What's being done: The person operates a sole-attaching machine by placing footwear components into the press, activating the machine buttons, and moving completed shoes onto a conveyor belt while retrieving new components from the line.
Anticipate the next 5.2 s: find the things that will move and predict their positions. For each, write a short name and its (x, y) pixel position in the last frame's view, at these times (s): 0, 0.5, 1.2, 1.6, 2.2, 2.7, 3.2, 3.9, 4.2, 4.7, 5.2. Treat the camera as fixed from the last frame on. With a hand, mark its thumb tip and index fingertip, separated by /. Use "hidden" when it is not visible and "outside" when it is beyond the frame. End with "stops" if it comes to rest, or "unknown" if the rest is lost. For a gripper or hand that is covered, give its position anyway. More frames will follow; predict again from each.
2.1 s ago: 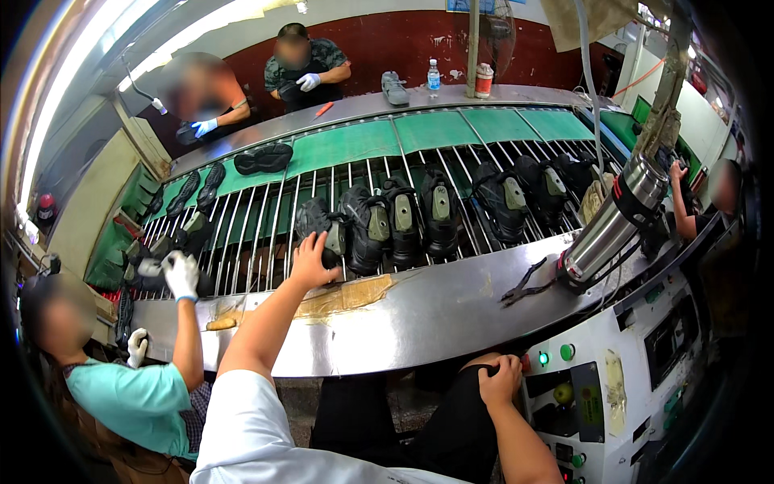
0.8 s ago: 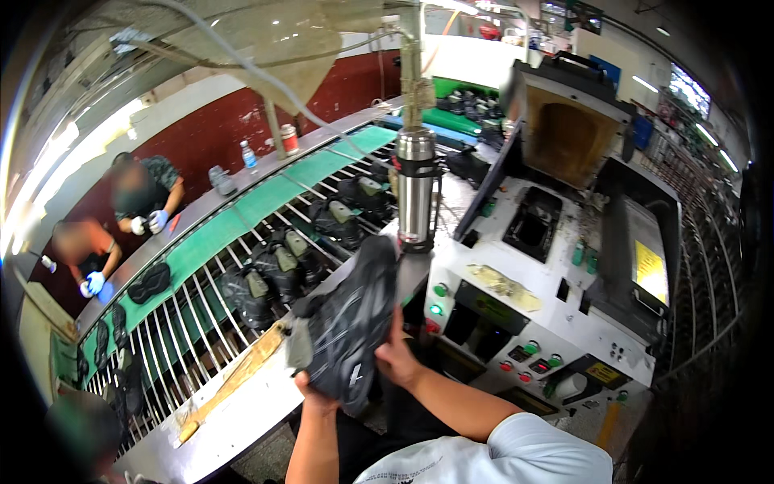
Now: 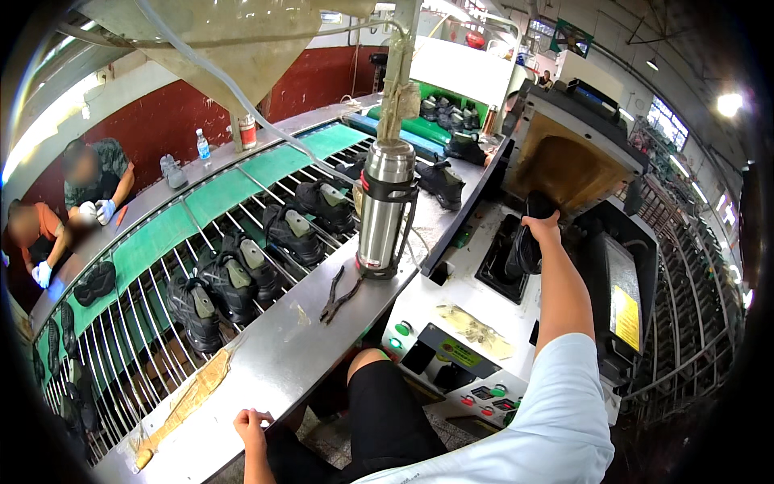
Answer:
black sneaker on green last: (530, 237) (519, 258) (542, 270) (542, 270) hidden hidden hidden hidden hidden hidden hidden
black sneaker on green last: hidden hidden hidden hidden hidden (618, 328) (618, 328) (611, 314) (614, 309) (630, 357) (273, 460)
left hand: (254, 404)/(260, 415) (258, 398)/(262, 408) (386, 330)/(389, 323) (286, 349)/(292, 353) (288, 363)/(288, 365) (287, 363)/(287, 366) (285, 364)/(287, 367) (276, 364)/(277, 368) (280, 364)/(280, 368) (327, 415)/(321, 412) outside/(252, 439)
right hand: (528, 226)/(561, 214) (512, 233)/(532, 233) (539, 389)/(541, 386) (534, 360)/(538, 356) (538, 362)/(542, 361) (539, 363)/(542, 360) (538, 364)/(541, 361) (595, 315)/(607, 303) (603, 308)/(627, 296) (605, 355)/(618, 357) (371, 468)/(355, 446)

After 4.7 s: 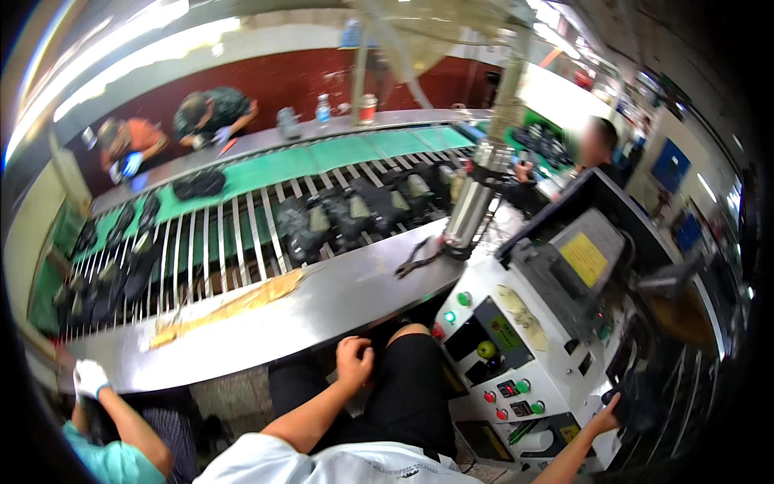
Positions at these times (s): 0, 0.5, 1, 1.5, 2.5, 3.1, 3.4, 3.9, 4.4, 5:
black sneaker on green last: (641, 397) (340, 318) (244, 326) (250, 279) (261, 232) stops
black sneaker on green last: (198, 185) (198, 185) (198, 185) (198, 185) (198, 185) (205, 185) (205, 185) (197, 250) (246, 294) (441, 424)
left hand: (370, 348)/(367, 344) (302, 370)/(317, 315) (261, 358)/(225, 334) (262, 290)/(230, 274) (251, 262)/(240, 246) (201, 177)/(198, 202) (202, 180)/(204, 194) (185, 265)/(209, 269) (236, 308)/(280, 320) (369, 398)/(385, 378)
right hand: (620, 391)/(631, 400) (402, 377)/(398, 352) (426, 367)/(426, 362) (436, 383)/(436, 379) (335, 272)/(334, 265) (335, 287)/(335, 283) (332, 286)/(333, 282) (327, 277)/(328, 273) (314, 282)/(297, 286) (513, 394)/(498, 395)

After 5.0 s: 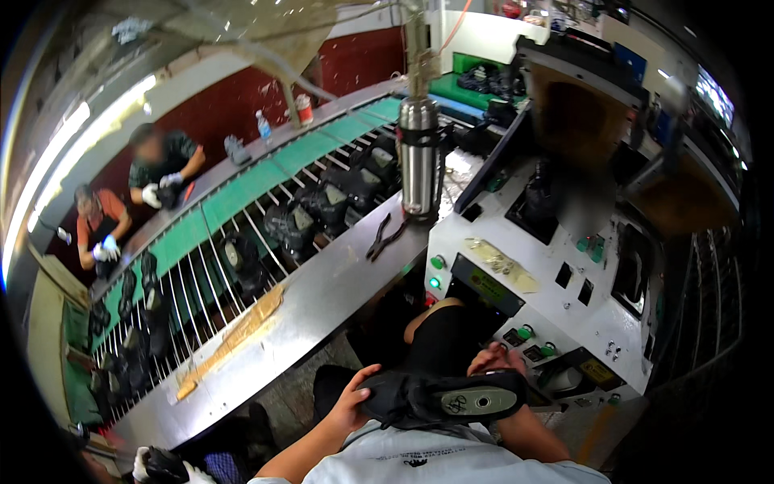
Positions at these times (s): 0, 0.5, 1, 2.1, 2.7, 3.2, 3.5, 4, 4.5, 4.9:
black sneaker on green last: (542, 191) (542, 191) (542, 191) (542, 191) (544, 185) (561, 180) (578, 200) (461, 250) (233, 353) (219, 339)
black sneaker on green last: (441, 397) (521, 368) (666, 266) (644, 263) hidden hidden hidden hidden hidden hidden
left hand: (366, 389)/(380, 365) (501, 309)/(505, 307) (480, 353)/(476, 353) (528, 366)/(529, 364) (293, 335)/(292, 338) (301, 327)/(300, 333) (301, 326)/(300, 331) (354, 334)/(342, 310) (262, 363)/(231, 361) (249, 340)/(216, 342)
right hand: (514, 348)/(497, 353) (545, 379)/(510, 367) (667, 268)/(688, 253) (593, 409)/(591, 412) (537, 182)/(554, 166) (548, 182)/(578, 179) (552, 220)/(584, 216) (446, 296)/(444, 273) (372, 343)/(369, 332) (402, 334)/(402, 327)

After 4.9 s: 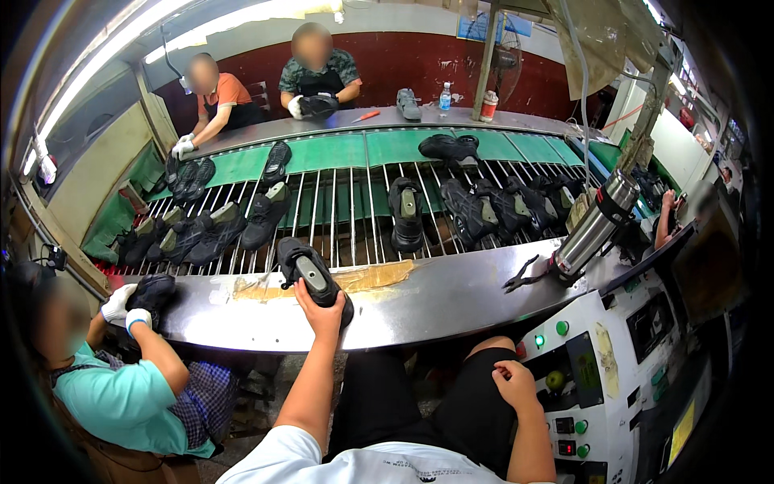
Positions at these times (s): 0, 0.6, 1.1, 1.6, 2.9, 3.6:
black sneaker on green last: (313, 280) (329, 249) (341, 223) (399, 215) stops
black sneaker on green last: (449, 149) (449, 149) (449, 149) (449, 149) (484, 178) (533, 397)
left hand: (340, 295)/(302, 278) (332, 264)/(313, 240) (345, 246)/(326, 224) (396, 190)/(393, 177) (460, 160)/(455, 162) (504, 402)/(532, 381)
right hand: (496, 373)/(497, 367) (482, 361)/(484, 364) (480, 361)/(482, 363) (438, 287)/(438, 283) (471, 280)/(465, 283) (555, 408)/(527, 388)

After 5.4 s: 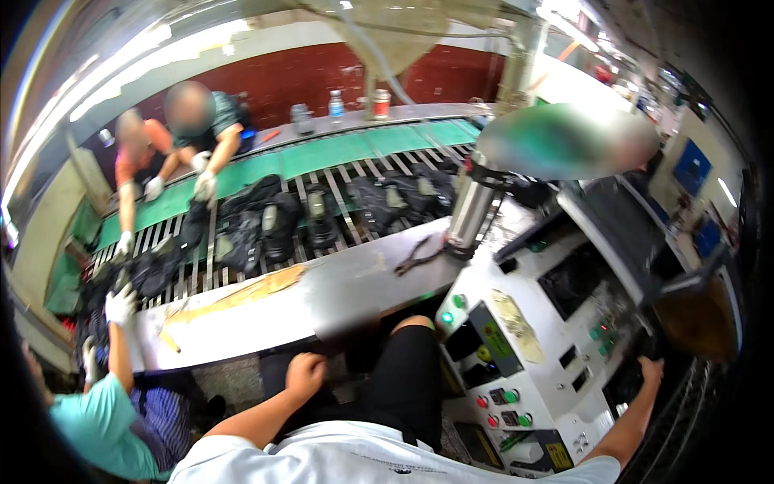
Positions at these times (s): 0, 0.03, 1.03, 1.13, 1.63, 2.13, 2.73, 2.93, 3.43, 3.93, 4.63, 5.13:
black sneaker on green last: (629, 381) (636, 381) (613, 393) (594, 378) (246, 323) (208, 309) (216, 251) (232, 247) stops
black sneaker on green last: (239, 242) (239, 242) (239, 242) (239, 242) (239, 242) (239, 242) (239, 242) (239, 242) (252, 239) (265, 297) (636, 387) (636, 370)
left hand: (323, 367)/(323, 364) (300, 379)/(300, 376) (287, 461)/(289, 463) (286, 463)/(286, 465) (239, 364)/(232, 345) (221, 331)/(198, 317) (226, 265)/(203, 256) (232, 273)/(211, 278) (243, 252)/(246, 251) (240, 328)/(252, 321) (425, 385)/(417, 392) (423, 380)/(413, 388)
right hand: (640, 360)/(661, 356) (643, 361)/(663, 358) (588, 373)/(609, 361) (569, 370)/(587, 355) (283, 367)/(278, 357) (304, 319)/(308, 316) (316, 316)/(320, 316) (317, 316)/(320, 313) (310, 315)/(315, 316) (305, 327)/(302, 324) (620, 406)/(658, 390) (639, 357)/(660, 353)

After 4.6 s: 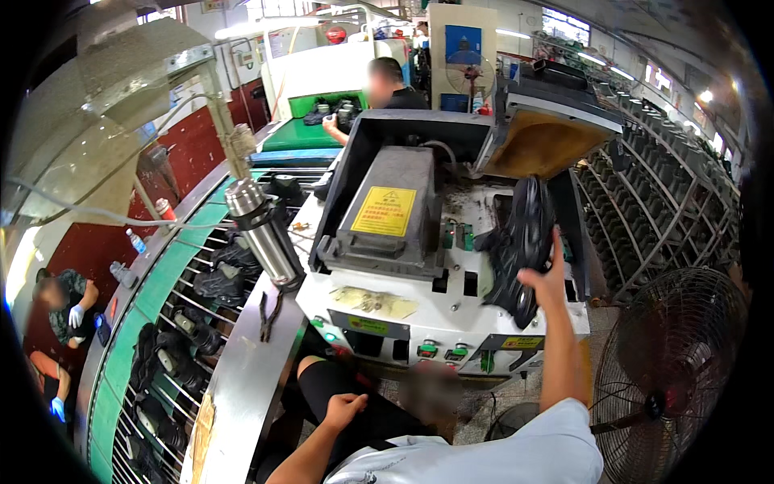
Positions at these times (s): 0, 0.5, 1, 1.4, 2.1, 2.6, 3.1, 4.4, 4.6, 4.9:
black sneaker on green last: hidden hidden hidden hidden (382, 229) (396, 204) (379, 225) (173, 377) stops
black sneaker on green last: (522, 250) (522, 229) (525, 224) (525, 224) hidden hidden hidden hidden hidden hidden
black sneaker on green last: (144, 357) (144, 357) (144, 357) (144, 357) (144, 357) (144, 357) (144, 357) (144, 357) (144, 357) (158, 344)
left hand: (364, 396)/(365, 405) (360, 394)/(361, 405) (444, 388)/(446, 387) (422, 378)/(433, 376) (234, 454)/(234, 452) (244, 448)/(243, 447) (257, 425)/(253, 423) (195, 392)/(175, 389) (153, 369)/(138, 364) (167, 356)/(146, 338)
right hand: (524, 275)/(551, 230) (514, 220)/(533, 199) (570, 332)/(571, 334) (563, 358)/(557, 363) (366, 284)/(369, 269) (389, 211)/(421, 192) (352, 253)/(392, 236) (230, 381)/(232, 376) stops

